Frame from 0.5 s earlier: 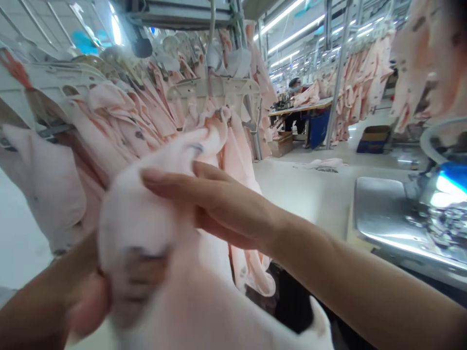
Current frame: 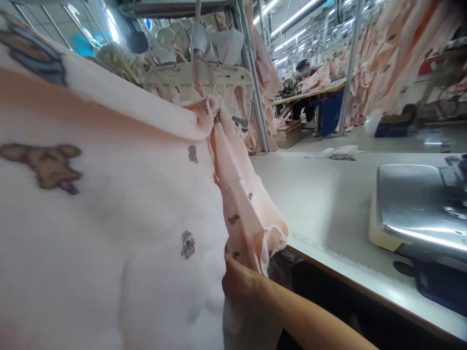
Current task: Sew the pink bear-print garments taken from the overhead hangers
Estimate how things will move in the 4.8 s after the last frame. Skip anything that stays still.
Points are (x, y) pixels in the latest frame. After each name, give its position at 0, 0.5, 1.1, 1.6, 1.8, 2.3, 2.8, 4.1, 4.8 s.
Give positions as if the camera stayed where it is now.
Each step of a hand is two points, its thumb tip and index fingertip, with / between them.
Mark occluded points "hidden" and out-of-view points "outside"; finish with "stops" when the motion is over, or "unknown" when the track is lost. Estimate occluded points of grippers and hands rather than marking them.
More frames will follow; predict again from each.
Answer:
pink bear-print garment on a clip hanger: (161, 209) (272, 217) (253, 194) (260, 202) (263, 197) (283, 192) (289, 196) (305, 205) (303, 203)
right hand: (223, 243)/(205, 282) (386, 266)/(381, 274) (337, 251)/(341, 239) outside outside outside outside outside outside

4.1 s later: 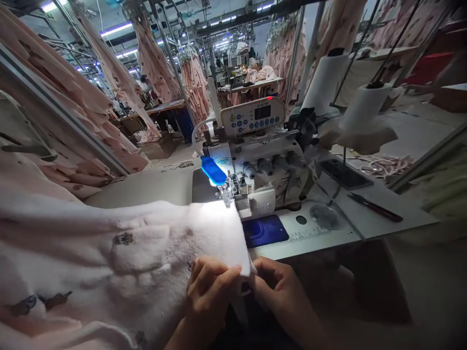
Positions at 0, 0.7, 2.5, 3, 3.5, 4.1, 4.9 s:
pink bear-print garment on a clip hanger: (124, 262) (128, 257) (105, 259) (136, 248) stops
pink bear-print garment on a clip hanger: hidden hidden hidden hidden (60, 303) (23, 329) (49, 319)
left hand: (230, 275)/(240, 268) (226, 260)/(235, 242) (205, 181)/(206, 175) unknown
right hand: (242, 274)/(248, 287) (250, 265)/(237, 263) (267, 232)/(264, 222) unknown

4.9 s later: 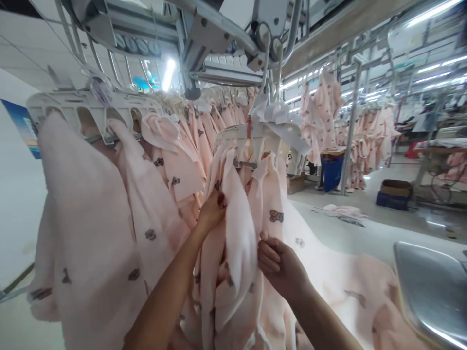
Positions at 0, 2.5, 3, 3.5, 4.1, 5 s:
pink bear-print garment on a clip hanger: (230, 248) (124, 268) (239, 244) (245, 252) (258, 253) (267, 258)
right hand: (261, 236)/(260, 241) (273, 321)/(236, 342) outside outside outside outside

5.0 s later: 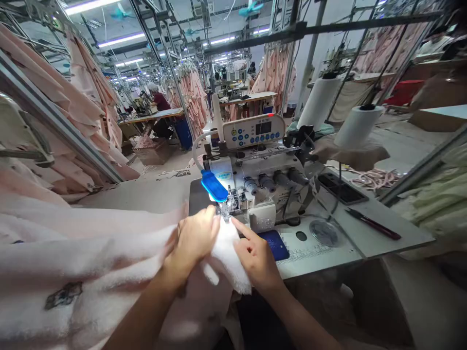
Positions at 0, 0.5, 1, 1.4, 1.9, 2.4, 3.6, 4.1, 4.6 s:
pink bear-print garment on a clip hanger: (113, 282) (121, 286) (118, 297) (116, 292) (112, 288) (124, 271) hidden hidden hidden
left hand: (215, 215)/(212, 221) (225, 277)/(235, 264) (231, 298)/(239, 291) (233, 299)/(238, 293) (217, 266)/(229, 247) (208, 230)/(221, 211) unknown
right hand: (234, 238)/(229, 221) (237, 262)/(240, 244) (238, 297)/(249, 313) (251, 290)/(241, 283) (244, 262)/(238, 263) (236, 224)/(231, 224) unknown

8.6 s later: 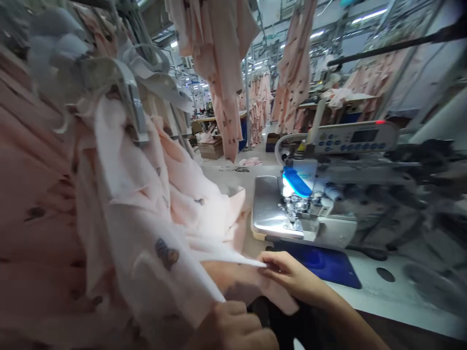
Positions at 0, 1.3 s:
pink bear-print garment on a clip hanger: (150, 243) (198, 219)
left hand: (291, 343)/outside (279, 213)/(271, 220)
right hand: (259, 262)/(260, 271) (298, 239)/(299, 238)

